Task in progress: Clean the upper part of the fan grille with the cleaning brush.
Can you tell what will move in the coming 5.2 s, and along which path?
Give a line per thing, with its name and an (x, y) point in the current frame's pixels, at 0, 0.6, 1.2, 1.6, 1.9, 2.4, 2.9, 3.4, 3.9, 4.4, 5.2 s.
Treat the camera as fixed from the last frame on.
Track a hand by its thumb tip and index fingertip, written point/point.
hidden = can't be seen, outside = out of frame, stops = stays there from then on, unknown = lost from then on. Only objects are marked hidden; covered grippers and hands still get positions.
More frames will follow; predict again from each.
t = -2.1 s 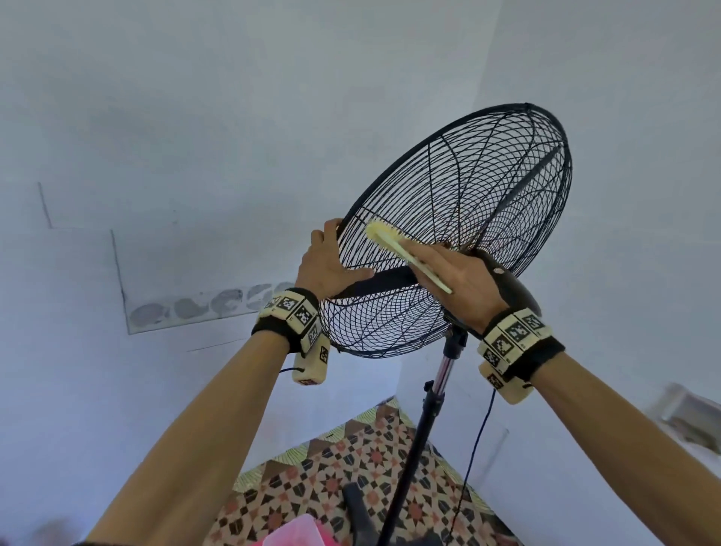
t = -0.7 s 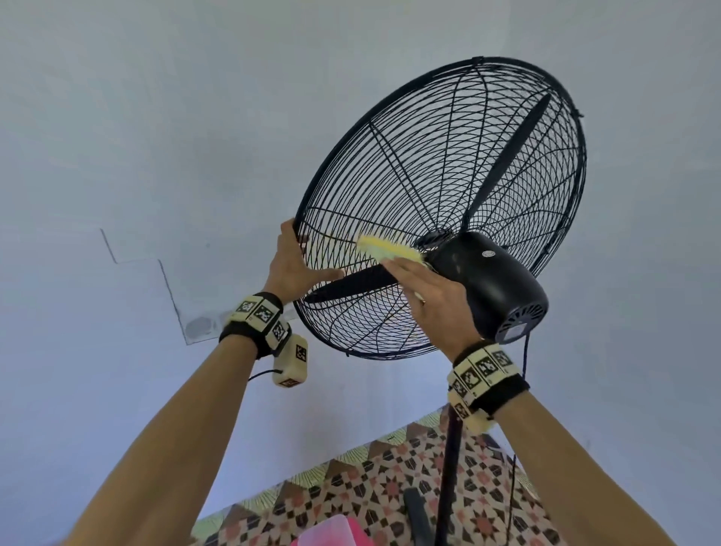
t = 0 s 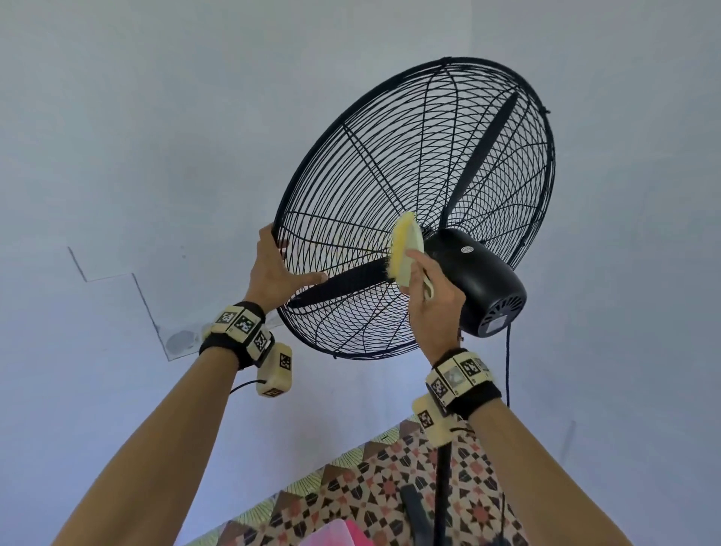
pale green cleaning brush with yellow bristles: (407, 249) (379, 258) (374, 268) (384, 259) (393, 262) (392, 261) (368, 261) (283, 257) (274, 263) (278, 277) (275, 277)
left hand: (326, 275)/(281, 227) (325, 276)/(280, 230) (324, 276)/(279, 230) (324, 277)/(278, 232) (325, 277)/(280, 231) (325, 279)/(279, 233) (323, 279)/(280, 235) (308, 314)/(292, 296) (307, 326)/(289, 291) (306, 326)/(293, 298) (309, 331)/(294, 301)
right hand: (417, 266)/(410, 250) (403, 260)/(397, 263) (406, 267)/(399, 265) (411, 267)/(407, 263) (415, 268)/(414, 265) (410, 269)/(409, 265) (389, 268)/(385, 263) (263, 293)/(269, 284) (259, 301)/(266, 302) (262, 312)/(271, 314) (265, 298)/(278, 276)

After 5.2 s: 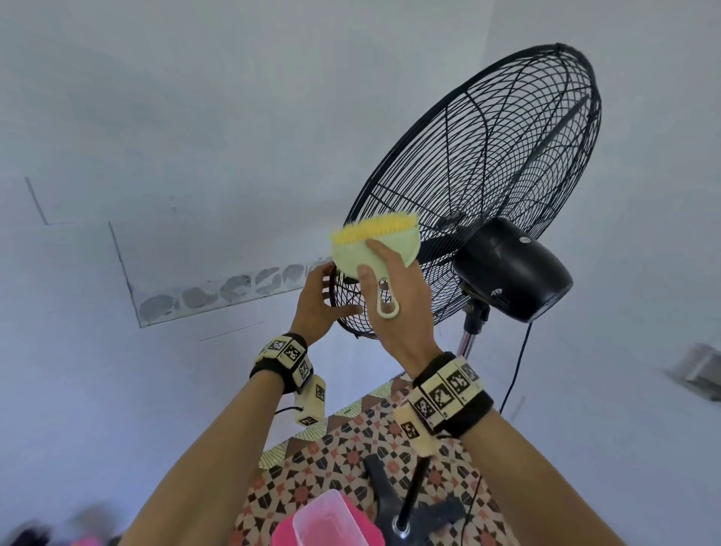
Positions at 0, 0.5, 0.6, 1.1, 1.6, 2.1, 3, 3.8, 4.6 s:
pale green cleaning brush with yellow bristles: (376, 247) (384, 247) (365, 300) (394, 286) (416, 247) (434, 233) (419, 270) (430, 268) (454, 259)
left hand: (354, 306)/(336, 273) (363, 302)/(337, 269) (353, 298)/(335, 273) (373, 197)/(361, 199) (375, 196)/(360, 208) (430, 164)/(392, 171) (428, 194)/(383, 181) (424, 211)/(375, 178) (426, 213)/(375, 179)
right hand: (369, 268)/(373, 246) (383, 264)/(385, 239) (371, 305)/(368, 285) (401, 291)/(392, 276) (430, 251)/(414, 243) (447, 241)/(431, 233) (433, 273)/(416, 276) (442, 274)/(426, 272) (468, 268)/(476, 252)

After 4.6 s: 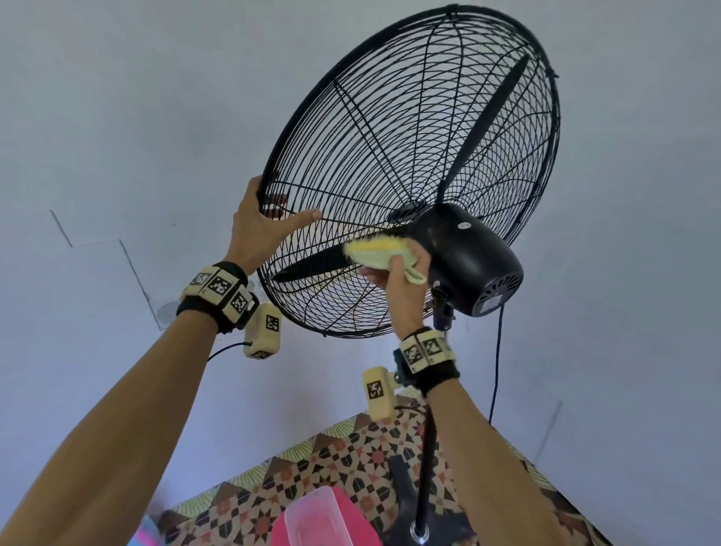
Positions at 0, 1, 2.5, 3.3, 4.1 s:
pale green cleaning brush with yellow bristles: (381, 253) (369, 273) (383, 261) (377, 282) (383, 272)
right hand: (394, 262)/(406, 244) (382, 277)/(398, 256) (398, 272)/(412, 264) (391, 283)/(407, 272) (400, 276)/(409, 265)

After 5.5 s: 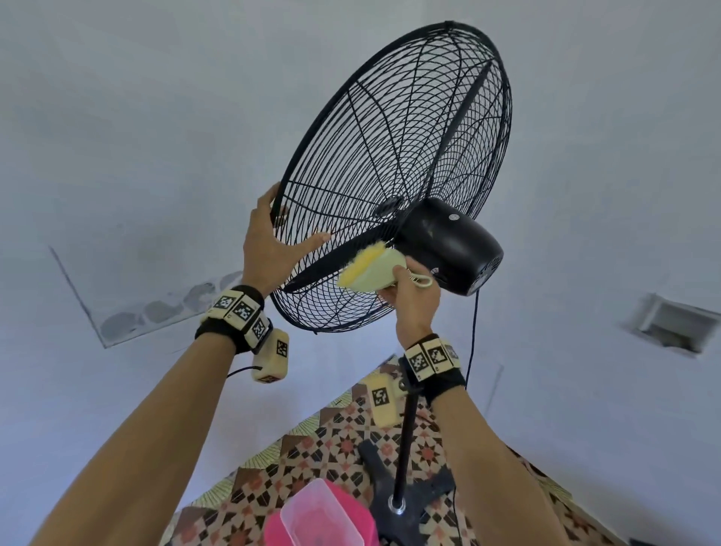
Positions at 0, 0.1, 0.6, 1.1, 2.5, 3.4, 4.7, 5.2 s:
pale green cleaning brush with yellow bristles: (374, 269) (397, 253) (386, 263) (350, 284) (351, 297) (329, 313) (320, 326) (296, 323)
left hand: (327, 234)/(280, 188) (331, 233)/(285, 188) (334, 234)/(285, 189) (316, 243)/(285, 217) (320, 246)/(288, 222) (321, 248)/(287, 225) (302, 263)/(282, 231) (302, 265)/(282, 232)
right hand: (398, 270)/(403, 261) (415, 257)/(424, 251) (404, 271)/(414, 264) (365, 294)/(380, 281) (374, 304)/(384, 291) (345, 330)/(364, 309) (312, 338)/(318, 326) (294, 338)/(300, 327)

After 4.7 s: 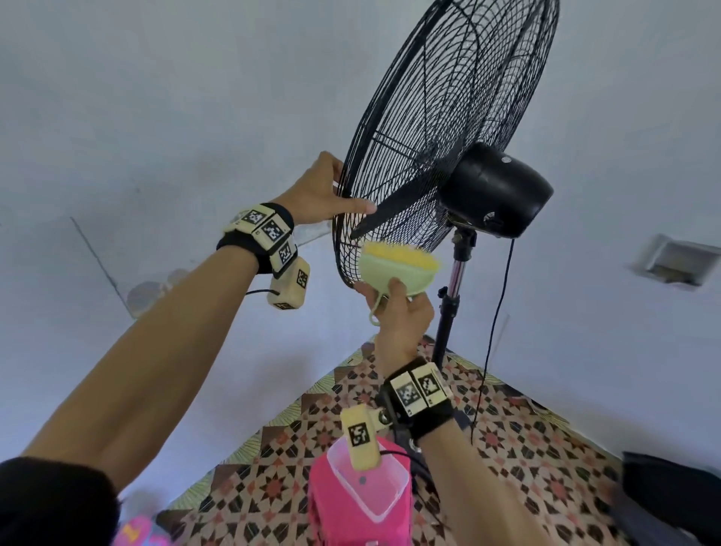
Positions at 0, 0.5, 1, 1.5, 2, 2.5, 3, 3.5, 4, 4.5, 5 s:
pale green cleaning brush with yellow bristles: (397, 270) (372, 268) (363, 262) (366, 268) (381, 289) (373, 290) (377, 287) (380, 270) (381, 252) (394, 257) (405, 262)
right hand: (391, 282)/(392, 271) (374, 283)/(375, 273) (374, 276)/(376, 266) (370, 282)/(372, 274) (372, 300)/(368, 296) (369, 301)/(366, 294) (378, 300)/(372, 295) (391, 275)/(387, 269) (394, 263)/(391, 259) (406, 267)/(406, 267) (416, 266)/(409, 265)

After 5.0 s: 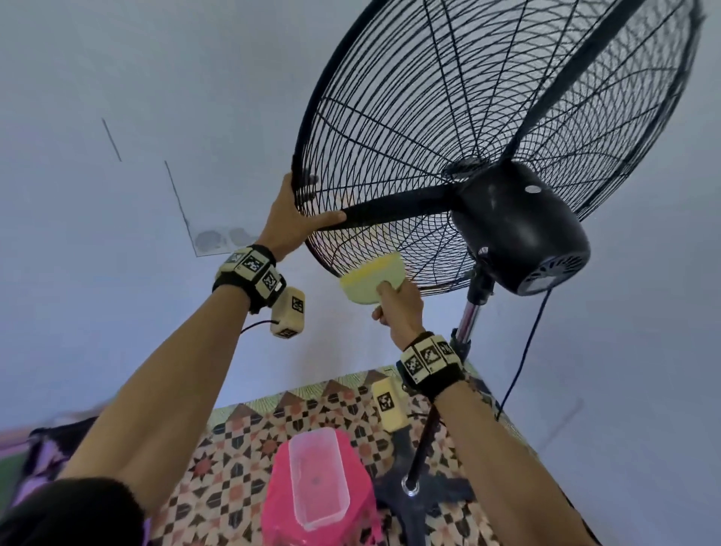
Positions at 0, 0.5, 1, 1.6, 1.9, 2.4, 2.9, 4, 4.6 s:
pale green cleaning brush with yellow bristles: (374, 279) (368, 255) (372, 238) (387, 255) (385, 222) (402, 252) (400, 253) (402, 234) (416, 243)
right hand: (384, 287)/(380, 284) (378, 262)/(373, 260) (385, 250)/(384, 247) (398, 265)/(395, 264) (396, 236)/(394, 234) (410, 260)/(408, 255) (411, 267)/(432, 250) (406, 248)/(413, 233) (421, 255)/(453, 238)

